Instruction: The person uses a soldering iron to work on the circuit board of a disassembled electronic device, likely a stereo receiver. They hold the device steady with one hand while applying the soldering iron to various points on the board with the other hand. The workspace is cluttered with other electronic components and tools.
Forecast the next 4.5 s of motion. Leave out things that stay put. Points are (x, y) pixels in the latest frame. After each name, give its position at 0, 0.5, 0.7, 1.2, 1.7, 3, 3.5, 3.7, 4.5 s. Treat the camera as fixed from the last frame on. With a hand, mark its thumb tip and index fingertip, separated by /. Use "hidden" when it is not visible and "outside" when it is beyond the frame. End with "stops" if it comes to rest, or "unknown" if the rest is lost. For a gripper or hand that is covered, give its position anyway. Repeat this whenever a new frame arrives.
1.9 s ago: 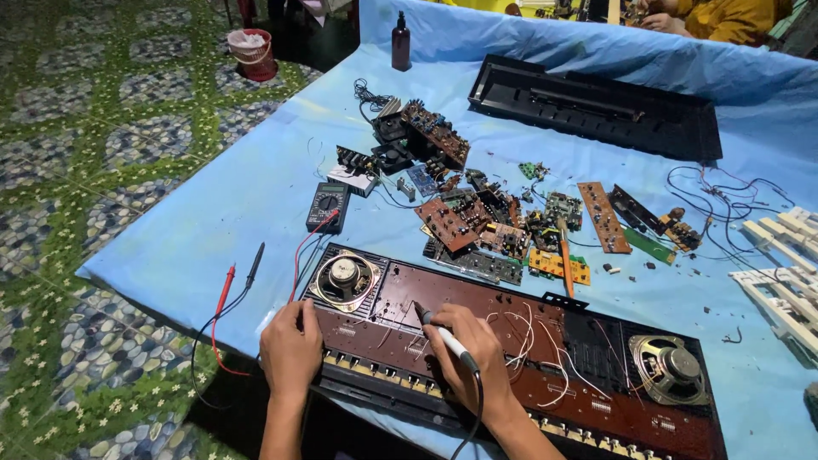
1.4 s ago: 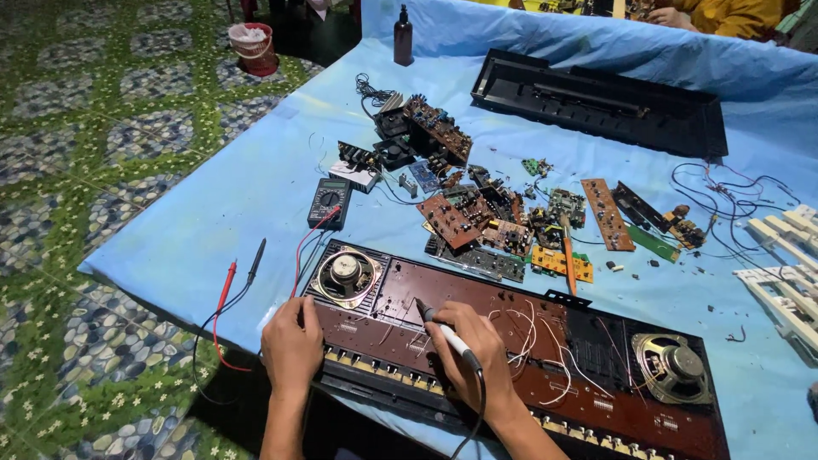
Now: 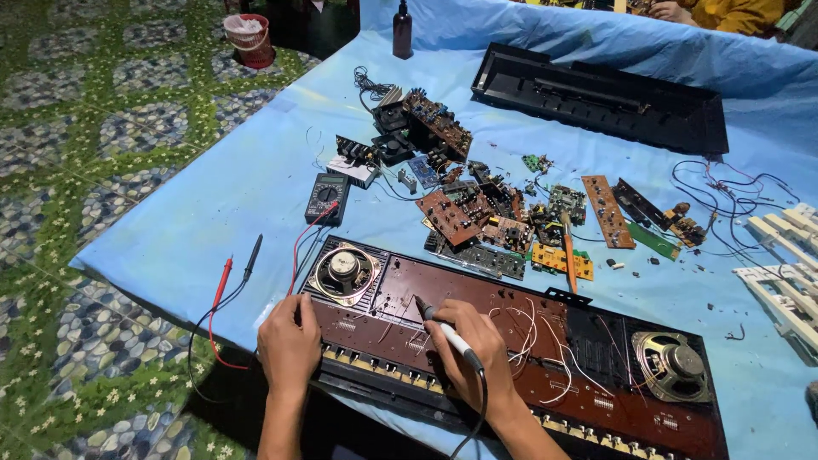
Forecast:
white and grey soldering iron: (451, 335) (460, 331) (461, 330) (475, 333) (501, 328) (470, 330) stops
right hand: (430, 327)/(435, 318) (438, 320)/(443, 314) (440, 318)/(443, 311) (454, 320)/(457, 314) (480, 312)/(483, 315) (448, 316)/(453, 318) stops

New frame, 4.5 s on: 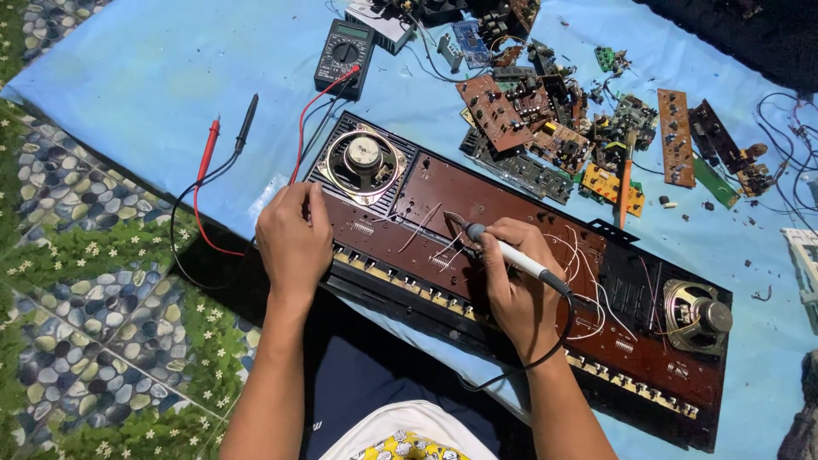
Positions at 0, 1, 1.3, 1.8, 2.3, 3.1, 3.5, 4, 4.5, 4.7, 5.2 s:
white and grey soldering iron: (506, 250) (505, 252) (505, 252) (506, 252) (503, 252) (503, 255) (501, 254) (502, 254) (504, 253) (503, 253) (514, 282)
right hand: (482, 231)/(489, 231) (481, 233)/(488, 231) (480, 234)/(487, 231) (479, 233)/(487, 230) (479, 234)/(486, 231) (478, 235)/(486, 232) (477, 235)/(485, 232) (477, 234)/(485, 231) (478, 233)/(485, 230) (478, 232)/(484, 230) (489, 262)/(490, 257)

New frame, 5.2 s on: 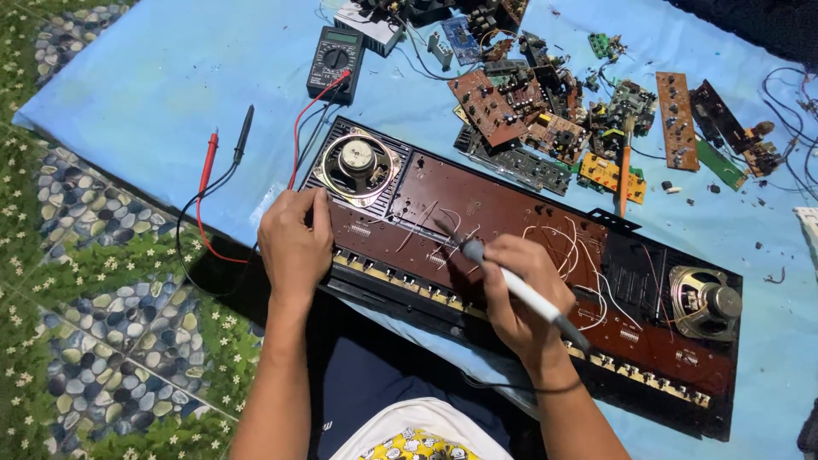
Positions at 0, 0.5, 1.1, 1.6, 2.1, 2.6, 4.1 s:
white and grey soldering iron: (509, 279) (503, 312) (504, 312) (505, 312) (507, 309) (489, 298) (500, 294)
right hand: (483, 260)/(484, 255) (481, 287)/(476, 290) (483, 286)/(478, 295) (484, 285)/(479, 293) (480, 289)/(481, 296) (472, 280)/(477, 291) (480, 276)/(484, 286)

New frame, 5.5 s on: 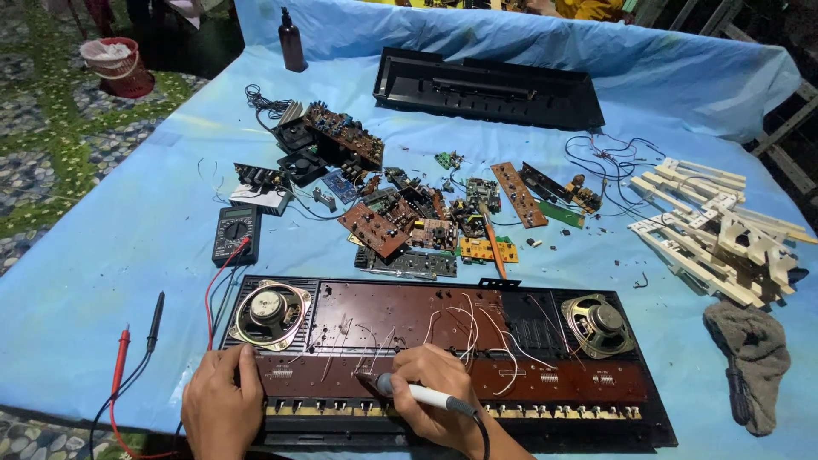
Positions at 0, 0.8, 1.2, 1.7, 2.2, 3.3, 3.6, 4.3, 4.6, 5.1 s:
white and grey soldering iron: (415, 392) (413, 393) (414, 392) (413, 392) (414, 392) (491, 396) (488, 345) (454, 340) stops
right hand: (393, 380)/(400, 388) (391, 380)/(398, 390) (393, 380)/(399, 391) (392, 380)/(399, 391) (391, 381)/(399, 392) (463, 377)/(464, 381) (461, 330)/(461, 332) (431, 327)/(433, 336) stops

